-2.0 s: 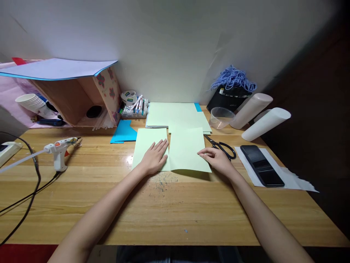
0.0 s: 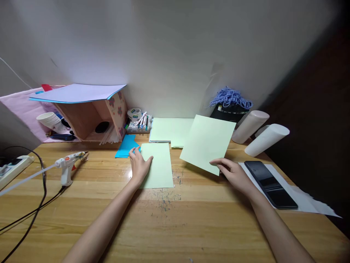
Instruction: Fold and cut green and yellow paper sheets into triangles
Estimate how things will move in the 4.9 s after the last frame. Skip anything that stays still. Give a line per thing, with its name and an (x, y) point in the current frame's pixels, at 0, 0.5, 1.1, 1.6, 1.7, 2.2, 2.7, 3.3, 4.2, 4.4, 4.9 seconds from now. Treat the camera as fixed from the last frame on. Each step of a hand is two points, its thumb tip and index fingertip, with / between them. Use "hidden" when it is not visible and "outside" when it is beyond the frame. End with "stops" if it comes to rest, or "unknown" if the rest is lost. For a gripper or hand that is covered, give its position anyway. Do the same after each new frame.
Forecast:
light green paper sheet: (207, 143) (182, 163) (178, 166) (201, 160) (199, 158) (250, 142) (241, 143) (216, 155) (193, 164) (194, 163) (198, 182)
light green paper sheet: (156, 165) (150, 161) (156, 173) hidden hidden hidden hidden hidden hidden hidden hidden
light green paper sheet: (180, 135) (180, 135) (180, 135) (180, 135) (180, 135) (180, 135) (193, 133) (182, 148) hidden hidden hidden
left hand: (150, 156)/(140, 147) (146, 150)/(140, 142) (167, 157)/(162, 147) (193, 162)/(186, 150) (193, 163)/(188, 153) (181, 145)/(184, 138) (179, 141)/(180, 142) (171, 155)/(170, 160) (178, 177)/(179, 169) (182, 175)/(179, 165) (192, 174)/(184, 171)
right hand: (217, 164)/(211, 164) (200, 178)/(195, 181) (198, 176)/(198, 168) (207, 171)/(205, 161) (205, 172)/(202, 162) (246, 151)/(243, 148) (238, 153)/(234, 149) (221, 160)/(215, 156) (205, 169)/(207, 156) (211, 170)/(213, 157) (217, 170)/(216, 167)

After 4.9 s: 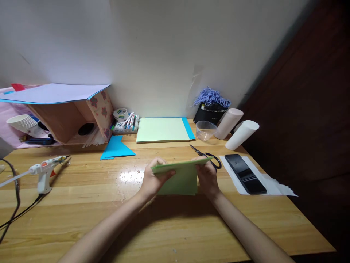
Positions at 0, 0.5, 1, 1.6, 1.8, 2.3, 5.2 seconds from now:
light green paper sheet: (179, 178) (180, 163) (167, 162) (165, 177) (166, 163) (164, 170) (145, 166)
black smartphone: (245, 173) (245, 173) (245, 173) (245, 173) (245, 173) (245, 173) (201, 161)
left hand: (174, 171)/(167, 169) (167, 157)/(166, 155) (145, 153)/(146, 149) (147, 176)/(146, 165) (144, 170)/(143, 160) (147, 172)/(147, 168) unknown
right hand: (196, 165)/(195, 162) (190, 170)/(193, 155) (187, 166)/(188, 161) (177, 172)/(177, 167) (187, 161)/(185, 158) (178, 174)/(177, 168) (193, 170)/(217, 156)

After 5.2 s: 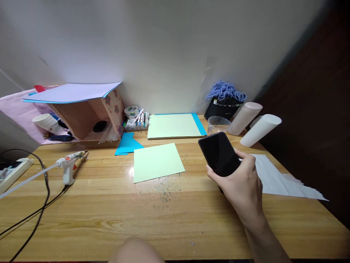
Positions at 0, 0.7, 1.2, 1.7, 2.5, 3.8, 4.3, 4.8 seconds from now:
light green paper sheet: (158, 162) (158, 162) (158, 162) (158, 162) (158, 162) (170, 158) stops
black smartphone: (220, 156) (217, 157) (219, 155) (230, 152) (259, 165) (257, 169) stops
right hand: (210, 166)/(235, 151) (205, 167)/(230, 153) (210, 166)/(233, 151) (222, 163)/(242, 150) (249, 166)/(269, 160) (189, 160)/(188, 155) (188, 161)/(184, 158) (189, 162)/(185, 159)

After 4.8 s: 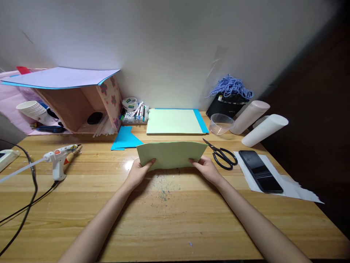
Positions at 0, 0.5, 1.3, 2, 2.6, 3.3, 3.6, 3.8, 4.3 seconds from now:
light green paper sheet: (172, 155) (170, 175) (178, 171) (178, 176) (177, 174) (164, 178) (162, 175) (165, 175) (166, 175)
black scissors: (221, 155) (221, 155) (221, 155) (221, 155) (221, 155) (219, 153) (208, 149) (197, 162) (196, 173)
left hand: (154, 160)/(154, 157) (146, 155)/(153, 160) (165, 169)/(166, 173) (164, 169)/(165, 174) (165, 168)/(166, 172) (155, 159)/(156, 163) (153, 157)/(153, 161) stops
right hand: (190, 160)/(186, 157) (193, 162)/(187, 158) (200, 153)/(200, 158) (203, 157)/(202, 153) (202, 154)/(202, 150) (222, 159)/(223, 154) (206, 155)/(210, 155) (196, 157)/(191, 164) (193, 164)/(173, 168)

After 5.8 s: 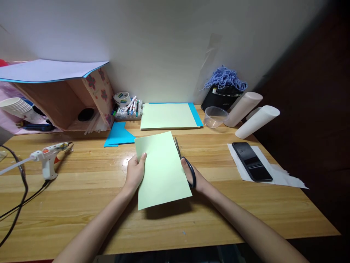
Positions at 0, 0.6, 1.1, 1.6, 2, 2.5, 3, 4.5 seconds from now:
light green paper sheet: (161, 170) (161, 170) (161, 171) (161, 171) (153, 165) (155, 166) (156, 166) (159, 170)
left hand: (148, 154)/(148, 160) (148, 154)/(148, 159) (148, 154)/(148, 161) (147, 154)/(147, 161) (140, 150)/(140, 156) (141, 151)/(141, 157) (142, 152)/(143, 158) (148, 153)/(146, 160)
right hand: (182, 159)/(169, 166) (182, 160)/(170, 167) (180, 161)/(170, 168) (180, 160)/(175, 170) (181, 165)/(168, 176) (178, 166)/(168, 174) (177, 166)/(170, 175) (187, 157)/(179, 170)

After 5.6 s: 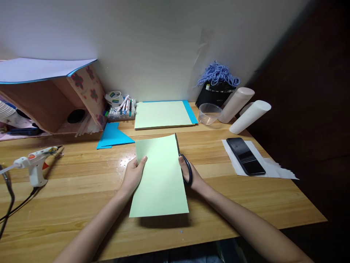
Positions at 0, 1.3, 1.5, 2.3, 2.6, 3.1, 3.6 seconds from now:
light green paper sheet: (160, 176) (131, 180) (128, 181) (144, 162) (156, 172) (162, 154) (165, 167)
black scissors: (185, 164) (186, 156) (187, 154) (201, 142) (203, 146) stops
right hand: (179, 156)/(167, 160) (187, 150)/(179, 159) (185, 149)/(181, 157) (202, 143)/(208, 142) (175, 157)/(173, 160) (181, 154)/(177, 150) (175, 167)/(173, 158)

